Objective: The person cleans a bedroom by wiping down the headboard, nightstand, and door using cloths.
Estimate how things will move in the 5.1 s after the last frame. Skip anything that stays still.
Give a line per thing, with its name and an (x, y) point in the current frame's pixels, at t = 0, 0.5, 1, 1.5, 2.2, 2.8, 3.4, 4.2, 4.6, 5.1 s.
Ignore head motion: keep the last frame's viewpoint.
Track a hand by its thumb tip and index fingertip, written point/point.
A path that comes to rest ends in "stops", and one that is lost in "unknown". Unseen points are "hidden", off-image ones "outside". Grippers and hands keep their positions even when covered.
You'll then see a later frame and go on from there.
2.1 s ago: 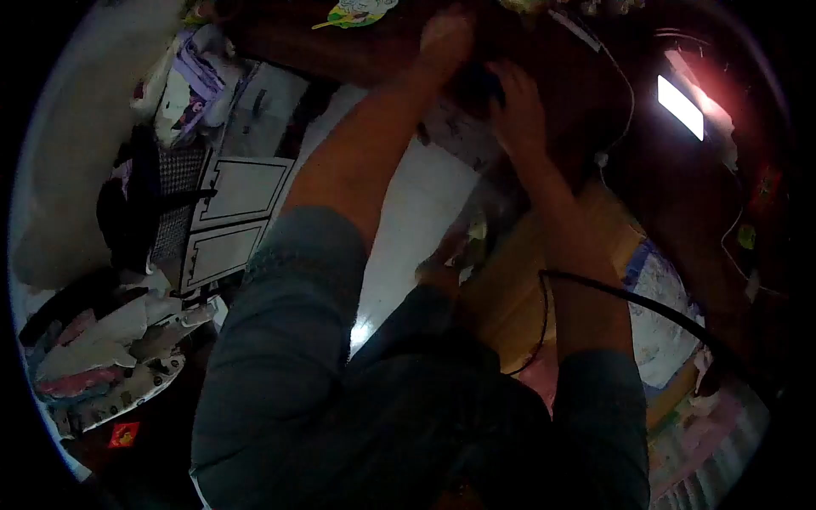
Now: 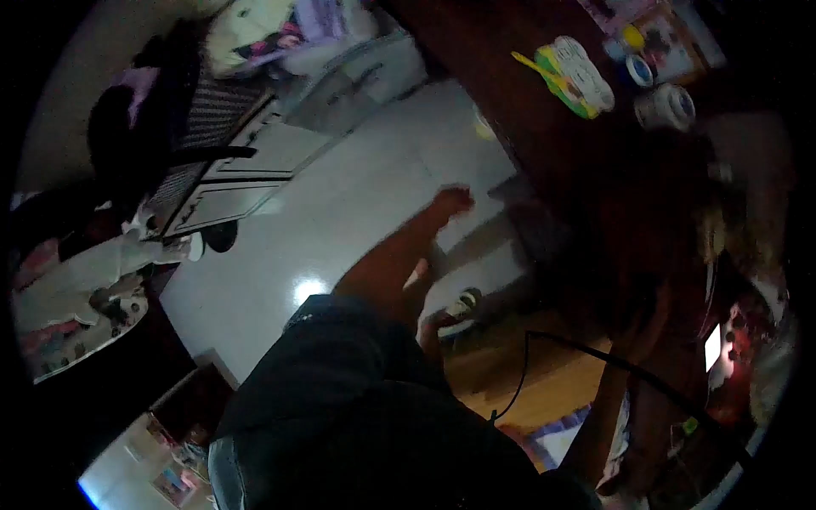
blue cloth: hidden (535, 143) (546, 63) (505, 86) (595, 58) hidden hidden (611, 42) (573, 37) (586, 43)
bear picture card with yellow stick: (571, 76) (571, 76) (571, 76) (471, 35) (466, 63) hidden hidden hidden hidden hidden
left hand: (471, 203)/(465, 204) (345, 288)/(343, 283) (330, 328)/(328, 324) (437, 116)/(427, 116) (468, 87)/(468, 93) (546, 86)/(542, 90) (554, 85)/(553, 86) (512, 156)/(508, 148) (524, 132)/(521, 137) (557, 50)/(567, 64)
right hand: (645, 306)/(659, 287) (558, 148)/(547, 115) (553, 73)/(555, 54) (524, 90)/(505, 68) (598, 61)/(599, 49) (612, 49)/(615, 35) (612, 48)/(618, 35) (611, 41)/(608, 34) (583, 48)/(571, 24) (592, 54)/(579, 30)

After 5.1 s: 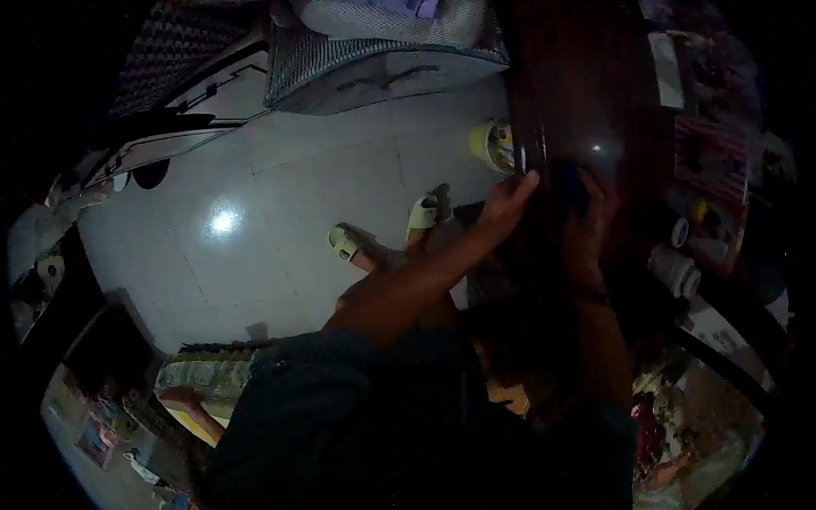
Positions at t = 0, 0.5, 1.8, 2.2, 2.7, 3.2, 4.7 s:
blue cloth: (575, 189) hidden (513, 198) (500, 200) (500, 194) (500, 199) (602, 184)
left hand: (531, 171)/(535, 179) (509, 151)/(505, 147) (481, 232)/(478, 220) (487, 209)/(484, 206) (475, 202)/(475, 201) (486, 214)/(480, 207) (467, 204)/(468, 201)
right hand: (572, 202)/(578, 171) (583, 195)/(593, 174) (513, 184)/(532, 177) (516, 188)/(506, 191) (515, 184)/(526, 179) (518, 188)/(525, 172) (634, 179)/(637, 166)

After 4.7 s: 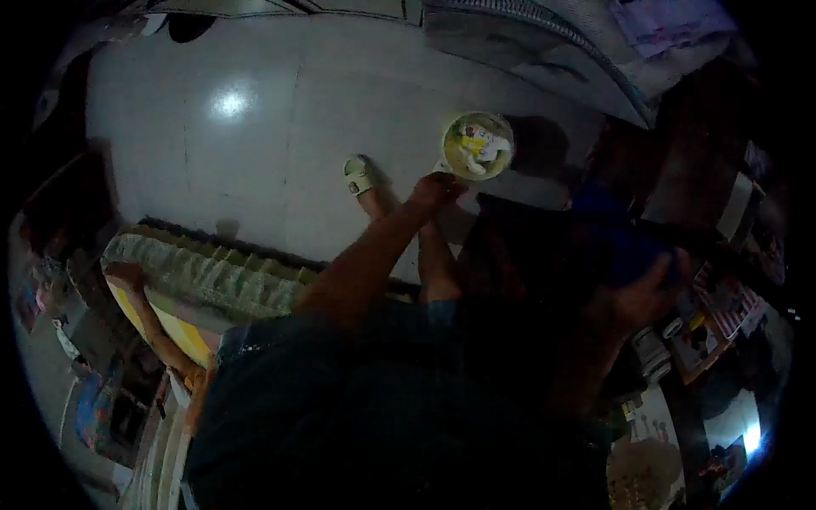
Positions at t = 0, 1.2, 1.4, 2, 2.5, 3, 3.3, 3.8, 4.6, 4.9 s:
blue cloth: (618, 238) (689, 198) (703, 98) (655, 157) (604, 207) (152, 97) hidden (108, 34) (148, 20) (85, 124)
left hand: (455, 185)/(459, 182) (376, 217)/(375, 212) (303, 244)/(300, 241) (291, 320)/(287, 315) (246, 294)/(251, 289) (245, 326)/(252, 322) (273, 347)/(280, 343) (183, 306)/(194, 298) (208, 280)/(219, 275) (128, 290)/(134, 282)
right hand: (657, 254)/(668, 241) (665, 207)/(689, 192) (687, 97)/(707, 84) (647, 266)/(661, 258) (577, 217)/(589, 208) (145, 93)/(144, 81) unknown

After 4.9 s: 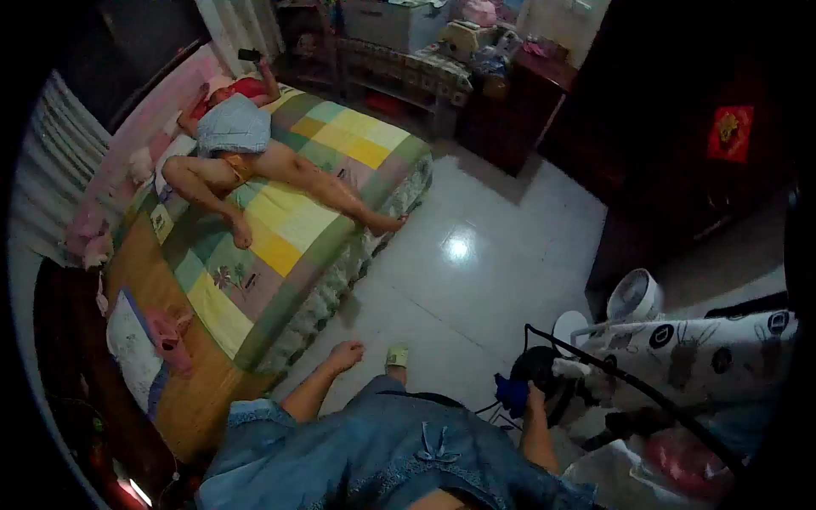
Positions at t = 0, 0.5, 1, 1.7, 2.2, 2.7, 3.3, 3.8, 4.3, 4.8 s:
blue cloth: (513, 393) (470, 230) (492, 171) (529, 101) (553, 74) (533, 61) (536, 61) (537, 65) (524, 46) (437, 60)
clear plastic bag with contents: (492, 59) (492, 59) (492, 59) (492, 59) (492, 59) (493, 55) (497, 38) (490, 70) (492, 55) (492, 55)
left hand: (362, 347)/(363, 350) (461, 225)/(459, 231) (497, 160)/(499, 166) (490, 89)/(483, 92) (489, 67)/(474, 59) (510, 55)/(494, 46) (501, 22)/(502, 22) (502, 75)/(502, 78) (499, 49)/(496, 49) (443, 60)/(433, 61)
right hand: (534, 380)/(531, 381) (478, 228)/(474, 225) (497, 171)/(494, 165) (531, 102)/(529, 98) (555, 75)/(557, 71) (537, 67)/(535, 60) (541, 66)/(539, 60) (541, 69)/(539, 65) (526, 48)/(525, 44) (499, 51)/(495, 46)

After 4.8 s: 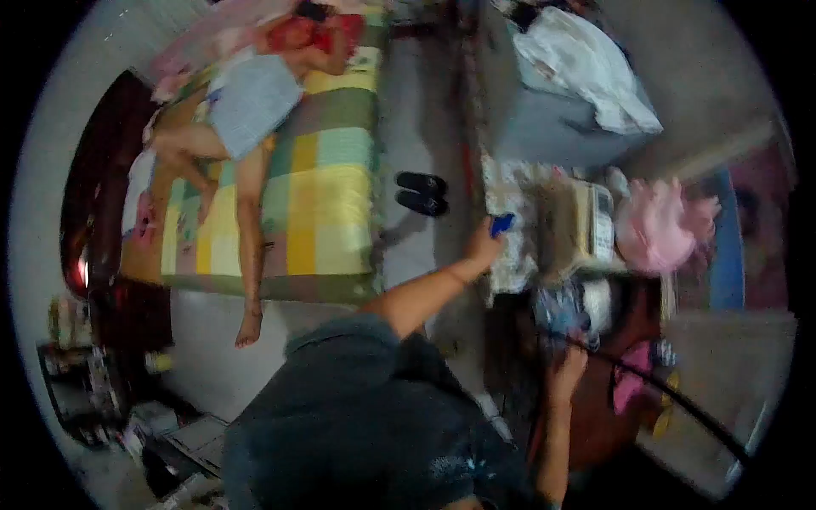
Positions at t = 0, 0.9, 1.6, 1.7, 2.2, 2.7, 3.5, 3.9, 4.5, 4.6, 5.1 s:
blue cloth: (501, 224) hidden (521, 208) (519, 189) (533, 193) (480, 191) (483, 154) (484, 135) (489, 165) (491, 183) (502, 241)
left hand: (505, 237)/(497, 220) (510, 196)/(511, 186) (509, 211)/(521, 197) (506, 192)/(519, 178) (521, 192)/(534, 181) (469, 181)/(481, 168) (471, 55)/(472, 52) (475, 122)/(482, 115) (483, 148)/(494, 140) (486, 170)/(498, 164) (507, 236)/(519, 236)
right hand: (558, 347)/(570, 332) (541, 350)/(549, 340) (560, 364)/(564, 357) (559, 364)/(564, 360) (558, 367)/(563, 361) (554, 348)/(555, 337) (495, 213)/(515, 209) (495, 233)/(518, 220) (509, 222)/(525, 206) (509, 221)/(526, 206) (499, 289)/(510, 276)

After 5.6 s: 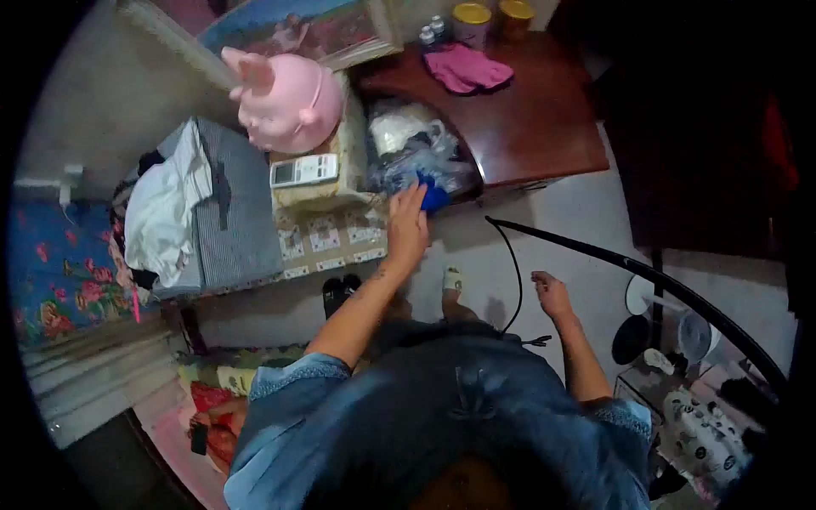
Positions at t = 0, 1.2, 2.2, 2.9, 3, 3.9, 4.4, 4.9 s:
blue cloth: (432, 195) (583, 95) (731, 233) (541, 113) (541, 113) (541, 113) hidden hidden
pink cloth with black trim: (467, 69) (467, 69) (467, 69) (467, 61) (462, 65) (762, 139) hidden hidden
left hand: (423, 214)/(428, 188) (590, 109)/(599, 93) (732, 213)/(729, 220) (507, 68)/(472, 55) (492, 64)/(458, 53) (770, 135)/(768, 134) unknown
right hand: (536, 284)/(532, 276) (594, 308)/(588, 310) (724, 253)/(720, 243) (689, 171)/(683, 169) (690, 174)/(684, 172) (772, 156)/(764, 137) unknown

